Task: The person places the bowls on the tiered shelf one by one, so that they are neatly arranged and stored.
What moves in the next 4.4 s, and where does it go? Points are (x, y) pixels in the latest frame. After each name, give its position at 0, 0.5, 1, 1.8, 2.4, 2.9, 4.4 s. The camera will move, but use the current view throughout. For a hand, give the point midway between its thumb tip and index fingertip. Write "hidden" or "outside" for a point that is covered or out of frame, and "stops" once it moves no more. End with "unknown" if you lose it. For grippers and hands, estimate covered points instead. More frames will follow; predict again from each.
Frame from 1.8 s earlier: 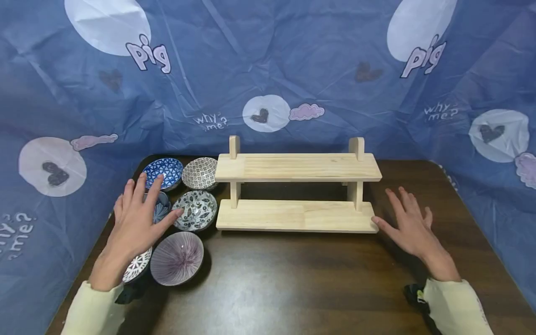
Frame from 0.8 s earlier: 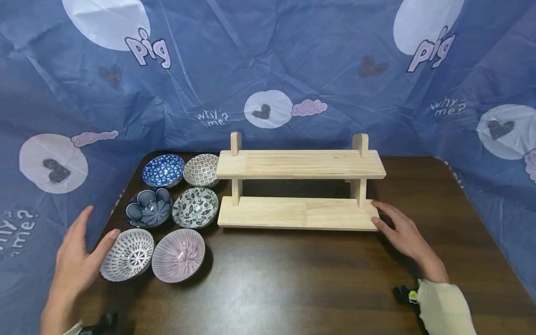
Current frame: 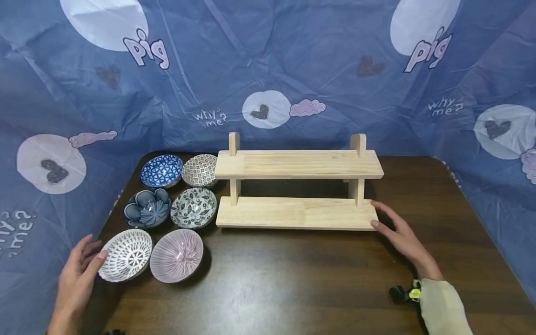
white bowl with black dash pattern: (125, 255) (125, 256) (124, 257) (125, 255) (117, 254) (117, 246) (144, 213)
left hand: (104, 238) (117, 243) (114, 249) (113, 251) (102, 250) (101, 244) (124, 211)

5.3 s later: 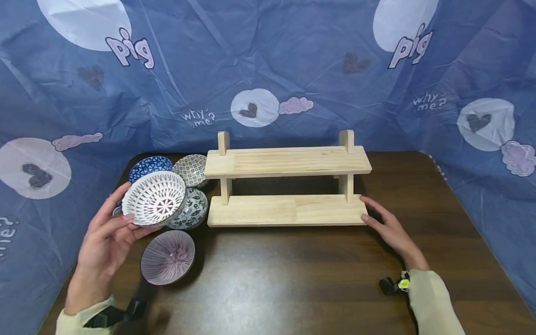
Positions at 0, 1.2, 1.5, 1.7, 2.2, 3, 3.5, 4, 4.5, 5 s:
white bowl with black dash pattern: (154, 198) (193, 180) (202, 177) (208, 175) (221, 169) (246, 163) (260, 157) (273, 153) (286, 150) (302, 150)
left hand: (136, 197) (174, 176) (184, 173) (189, 171) (202, 166) (227, 161) (239, 155) (252, 150) (265, 147) (279, 146)

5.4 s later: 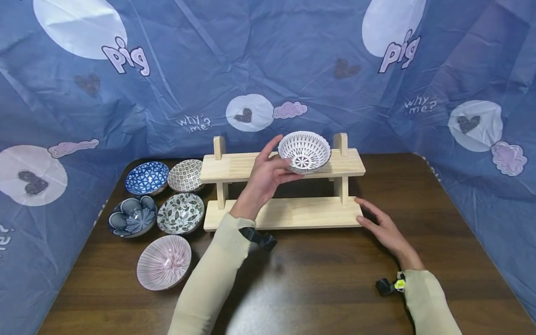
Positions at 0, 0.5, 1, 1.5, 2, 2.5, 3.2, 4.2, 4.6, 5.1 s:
white bowl with black dash pattern: (304, 152) (313, 150) (318, 150) stops
left hand: (283, 149) (291, 147) (297, 148) (298, 146) (297, 146) (291, 148) (275, 157) (248, 175) (232, 185) (213, 194)

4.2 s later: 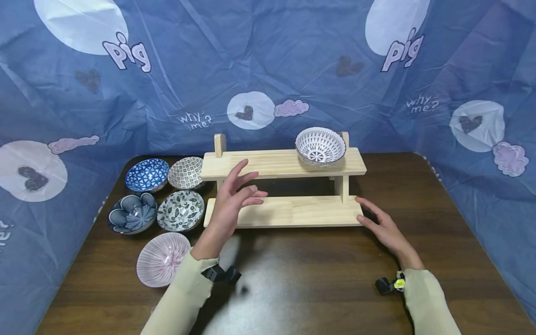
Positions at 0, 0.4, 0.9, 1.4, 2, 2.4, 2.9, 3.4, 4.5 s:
left hand: (249, 173) (233, 183) (214, 191) (189, 202) (161, 214) (142, 224) (123, 237) (121, 248) (150, 252)

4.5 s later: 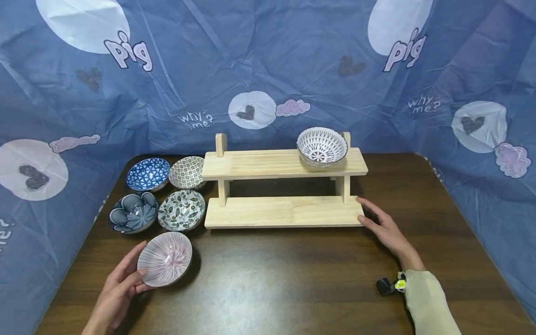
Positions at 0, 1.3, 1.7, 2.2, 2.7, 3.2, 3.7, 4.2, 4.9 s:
pink striped bowl: (165, 259) (165, 259) (165, 259) (165, 257) (166, 252) (165, 240) (171, 228) (178, 217) (192, 201)
left hand: (150, 251) (151, 255) (152, 255) (151, 252) (150, 247) (147, 236) (153, 224) (159, 214) (174, 198)

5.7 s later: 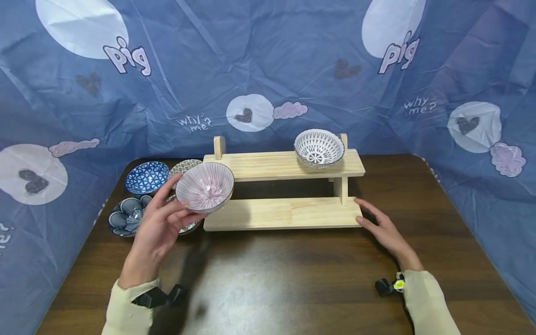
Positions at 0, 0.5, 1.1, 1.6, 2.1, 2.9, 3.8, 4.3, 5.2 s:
pink striped bowl: (205, 187) (213, 179) (227, 169) (235, 163) (243, 158) (256, 154) (267, 152) stops
left hand: (187, 186) (195, 178) (207, 170) (215, 164) (223, 159) (235, 154) (247, 152) (249, 151) (241, 152)

